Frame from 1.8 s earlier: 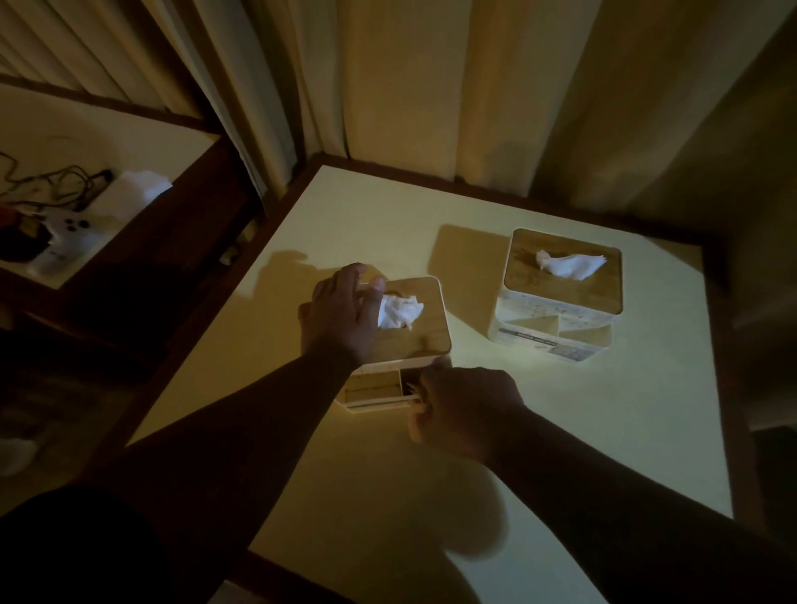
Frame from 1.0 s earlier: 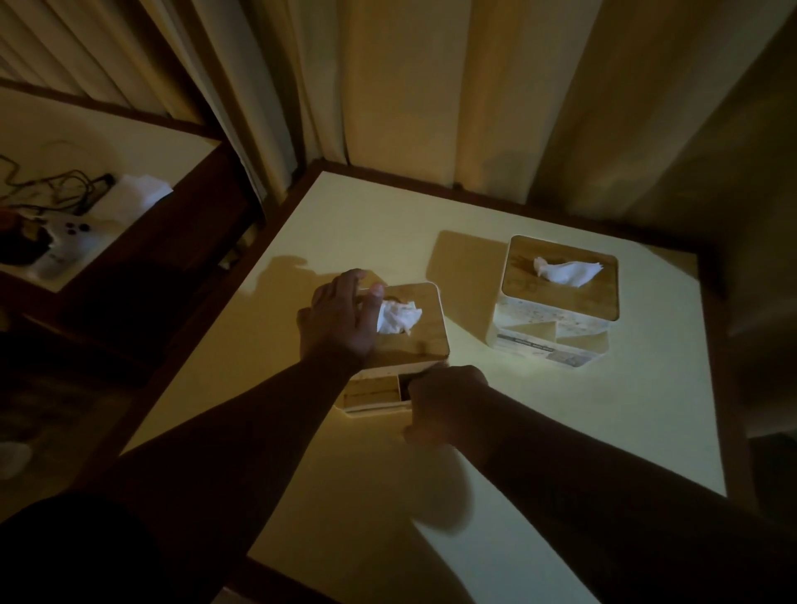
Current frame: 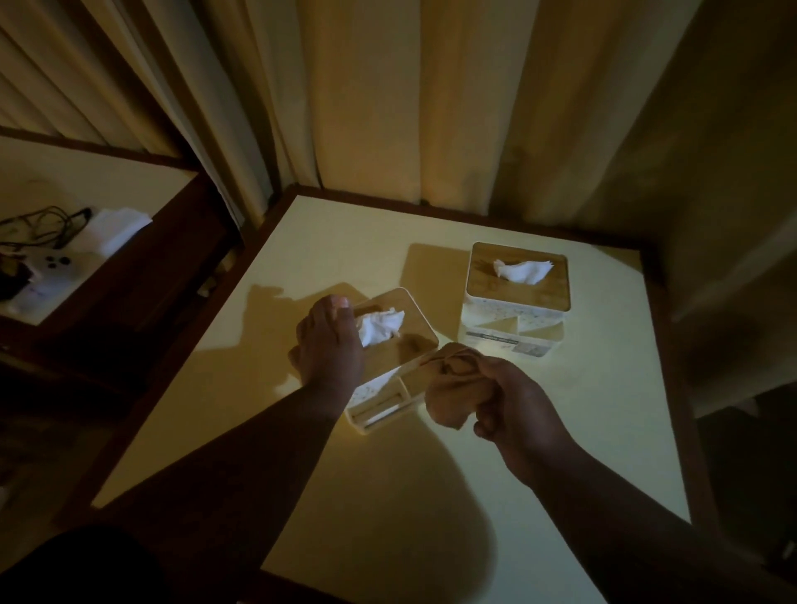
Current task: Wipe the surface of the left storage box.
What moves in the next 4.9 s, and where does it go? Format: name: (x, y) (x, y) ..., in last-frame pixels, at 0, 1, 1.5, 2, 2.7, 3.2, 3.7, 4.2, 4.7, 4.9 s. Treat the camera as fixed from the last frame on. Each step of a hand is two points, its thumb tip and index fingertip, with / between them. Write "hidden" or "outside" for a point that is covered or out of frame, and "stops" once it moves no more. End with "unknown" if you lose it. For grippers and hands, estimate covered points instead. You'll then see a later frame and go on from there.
orange-brown cleaning cloth: (456, 390) (390, 429) (348, 424) (361, 435) (387, 431) (415, 422) (455, 458) (467, 470) (422, 447) (408, 445)
left hand: (338, 302)/(339, 299) (347, 311)/(344, 306) (347, 311)/(346, 306) (348, 313)/(348, 308) (349, 313)/(347, 309) (362, 298)/(357, 294) (414, 367)/(418, 356) (421, 425)/(417, 420) (369, 447)/(359, 441) (357, 463)/(355, 451)
right hand: (479, 361)/(461, 368) (399, 385)/(408, 378) (350, 418)/(343, 404) (355, 421)/(373, 416) (388, 418)/(376, 397) (407, 416)/(422, 393) (453, 430)/(446, 430) (446, 435)/(435, 413) (447, 398)/(444, 411) (437, 377)/(435, 393)

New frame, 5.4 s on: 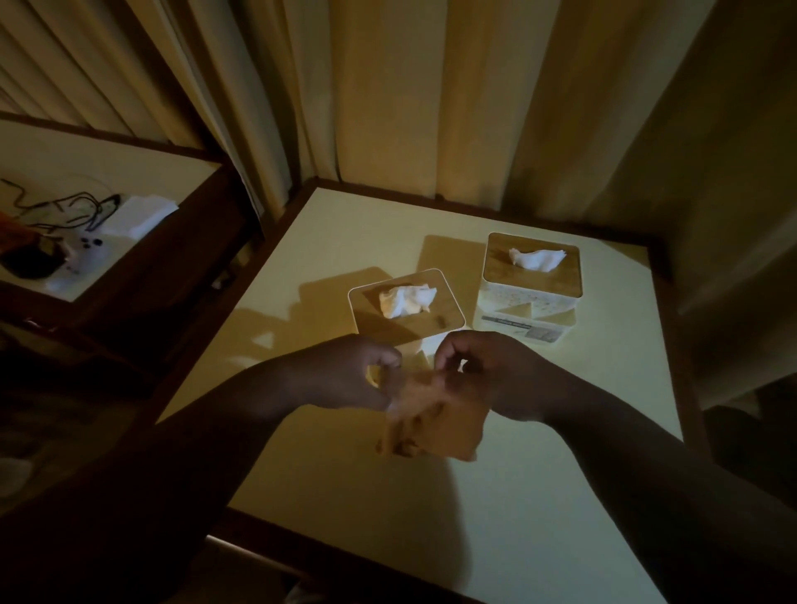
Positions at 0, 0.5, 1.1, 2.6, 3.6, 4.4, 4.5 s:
orange-brown cleaning cloth: (432, 418) (409, 385) (382, 386) (372, 395) stops
left hand: (394, 404)/(399, 392) (373, 333)/(352, 341) (368, 298)/(376, 296) (394, 253)/(396, 259) (399, 261)/(397, 262) stops
right hand: (431, 376)/(435, 376) (441, 348)/(435, 353) (386, 410)/(381, 359) (373, 412)/(377, 395) (386, 406)/(398, 394) (382, 408)/(388, 398) (379, 407)/(379, 401)

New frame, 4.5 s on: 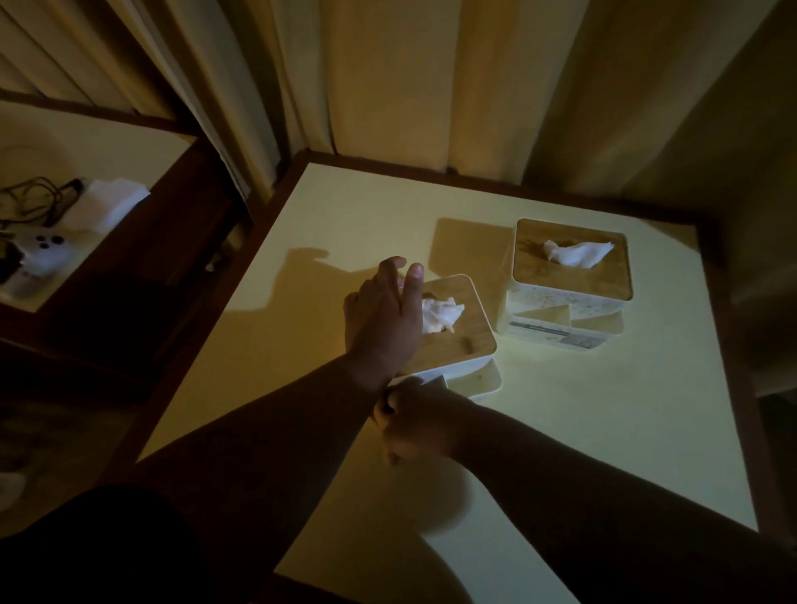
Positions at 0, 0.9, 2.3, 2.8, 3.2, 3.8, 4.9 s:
right hand: (394, 440)/(393, 430) (396, 432)/(402, 419) (395, 429)/(398, 420) (390, 433)/(399, 416) (385, 432)/(396, 403) (389, 421)/(392, 427) (405, 423)/(415, 410)

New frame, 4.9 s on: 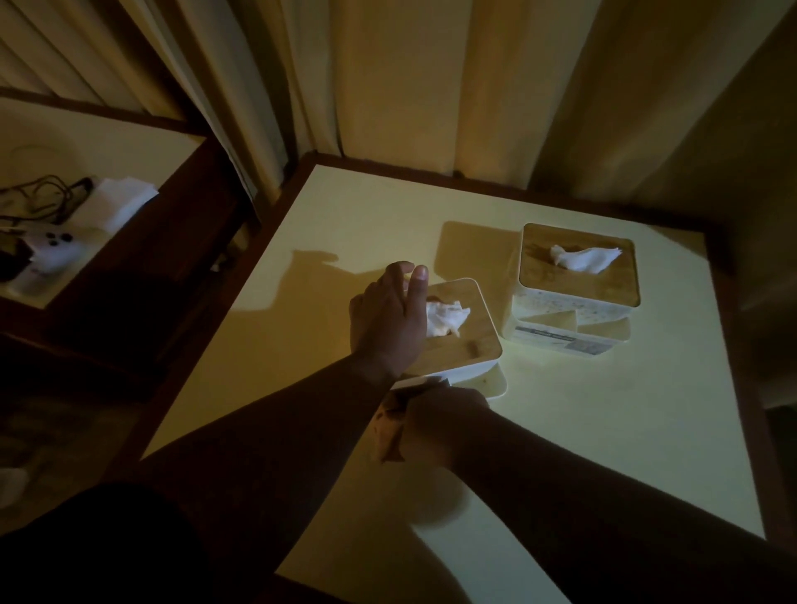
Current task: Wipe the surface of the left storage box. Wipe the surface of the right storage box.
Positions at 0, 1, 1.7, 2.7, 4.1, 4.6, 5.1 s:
white tissue box with wooden lid: (437, 341) (437, 348) (438, 354) (414, 315) (382, 254) (393, 255) (404, 256)
orange-brown cleaning cloth: (390, 428) (500, 443) (536, 450) (494, 285) (492, 358) (508, 195) (511, 305)
left hand: (419, 269)/(418, 273) (420, 270)/(417, 274) (431, 391)/(446, 277) (404, 288)/(406, 271) (315, 235)/(362, 256) unknown
right hand: (409, 426)/(419, 412) (525, 428)/(522, 441) (555, 412)/(539, 428) (502, 311)/(480, 286) (516, 320)/(498, 319) (519, 140)/(503, 91) (549, 236)/(516, 234)

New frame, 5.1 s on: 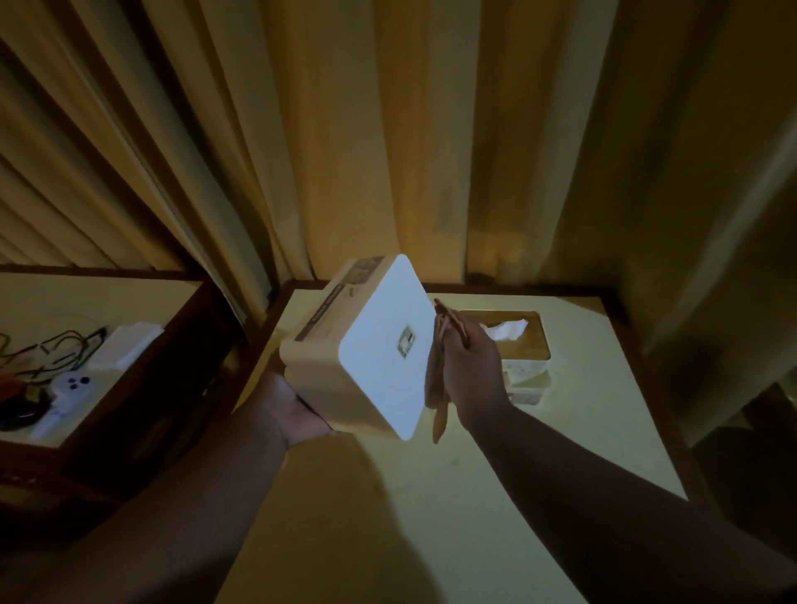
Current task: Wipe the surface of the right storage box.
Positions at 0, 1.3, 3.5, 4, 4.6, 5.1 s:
white tissue box with wooden lid: (361, 349) (407, 374) hidden hidden (389, 312) (378, 322)
orange-brown cleaning cloth: (438, 370) (491, 399) (439, 340) (473, 380) (443, 386) (437, 400)
left hand: (305, 337)/(341, 341) (399, 375)/(346, 291) unknown
right hand: (451, 320)/(431, 322) (503, 357)/(478, 380) (443, 333)/(417, 305) (462, 344)/(438, 339) (446, 341)/(432, 352) (446, 357)/(420, 360)

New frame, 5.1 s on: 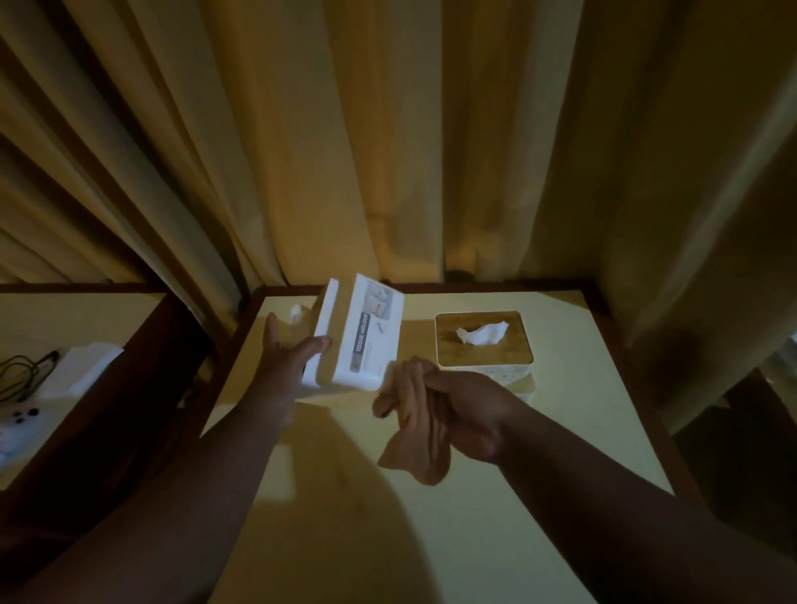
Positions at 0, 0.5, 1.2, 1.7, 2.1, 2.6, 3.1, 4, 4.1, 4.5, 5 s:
white tissue box with wooden lid: (349, 336) (327, 394) (273, 309) stops
white tissue box with wooden lid: (486, 354) (486, 354) (486, 354) (486, 354) (486, 354) (486, 354) (484, 361) (483, 469) (481, 485) (481, 498) (480, 501)
orange-brown cleaning cloth: (415, 421) (412, 438) (314, 368) (310, 368) (330, 398) (540, 453) (585, 434) (607, 487) (589, 482) (536, 520) (535, 512)
left hand: (333, 335)/(282, 306) (319, 413)/(298, 313) (261, 323)/(285, 256) (262, 316)/(285, 258) (305, 322)/(315, 257) (455, 375)/(461, 300) (483, 377)/(496, 299) (467, 502)/(500, 388) (467, 520)/(500, 400) (467, 542)/(495, 410) (467, 543)/(496, 411)
right hand: (421, 374)/(395, 378) (397, 408)/(377, 410) (304, 334)/(299, 341) (296, 331)/(302, 327) (330, 365)/(318, 375) (522, 400)/(534, 448) (589, 394)/(572, 399) (607, 453)/(583, 472) (590, 460)/(581, 486) (545, 530)/(518, 516) (536, 513)/(516, 479)

